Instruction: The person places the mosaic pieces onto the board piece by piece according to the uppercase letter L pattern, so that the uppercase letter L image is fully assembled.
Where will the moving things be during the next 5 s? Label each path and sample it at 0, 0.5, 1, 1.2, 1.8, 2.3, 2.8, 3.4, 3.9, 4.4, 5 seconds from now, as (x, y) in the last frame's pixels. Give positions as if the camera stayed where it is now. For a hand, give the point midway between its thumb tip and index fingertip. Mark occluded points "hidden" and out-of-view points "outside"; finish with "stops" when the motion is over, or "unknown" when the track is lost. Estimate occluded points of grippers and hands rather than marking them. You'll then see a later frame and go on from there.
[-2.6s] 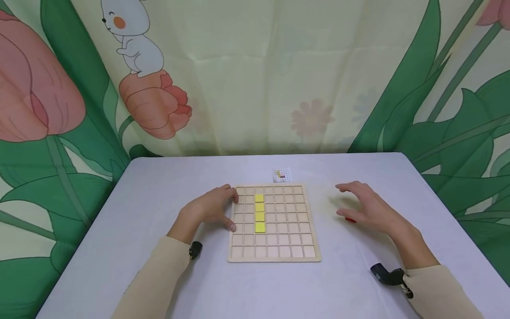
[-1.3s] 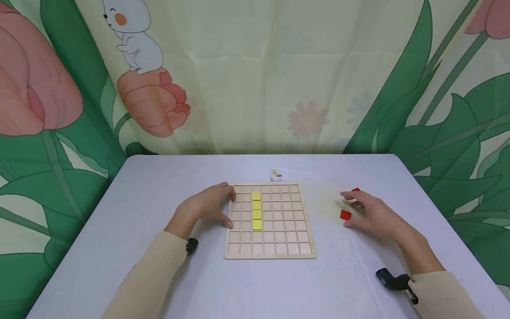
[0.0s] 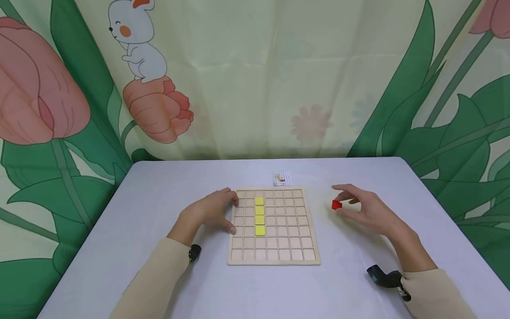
red square mosaic tile: (336, 205) (318, 200) (300, 203) (293, 207) (277, 218) (273, 227) (272, 230) stops
right hand: (339, 201) (321, 197) (302, 201) (294, 204) (276, 215) (270, 224) (269, 228) (274, 226) (289, 214) (314, 206) (336, 194)

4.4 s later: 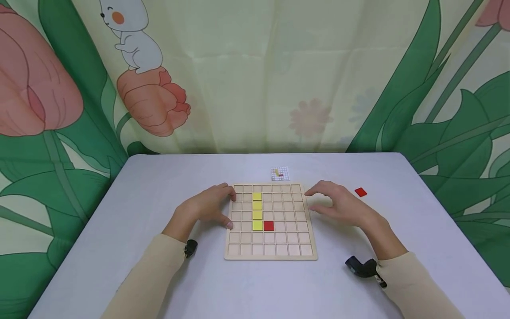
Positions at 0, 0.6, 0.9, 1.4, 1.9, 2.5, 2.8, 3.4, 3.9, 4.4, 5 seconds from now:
red square mosaic tile: (360, 191) (360, 191) (360, 191) (360, 191) (360, 191) (360, 191) (360, 191) (362, 194) (357, 195) (341, 193) (317, 196)
right hand: (312, 203) (335, 190) (339, 186) (349, 181) (351, 180) (357, 185) (359, 190) (362, 191) (361, 194) (344, 193) (320, 196)

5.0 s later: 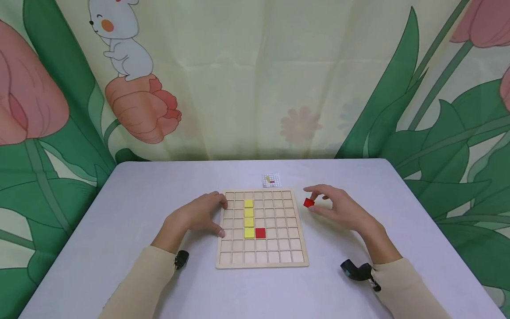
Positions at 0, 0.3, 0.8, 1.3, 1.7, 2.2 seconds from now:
red square mosaic tile: (308, 203) (298, 206) (285, 210) (278, 217) (276, 221) (273, 228)
right hand: (310, 202) (299, 205) (286, 206) (279, 212) (276, 218) (271, 226)

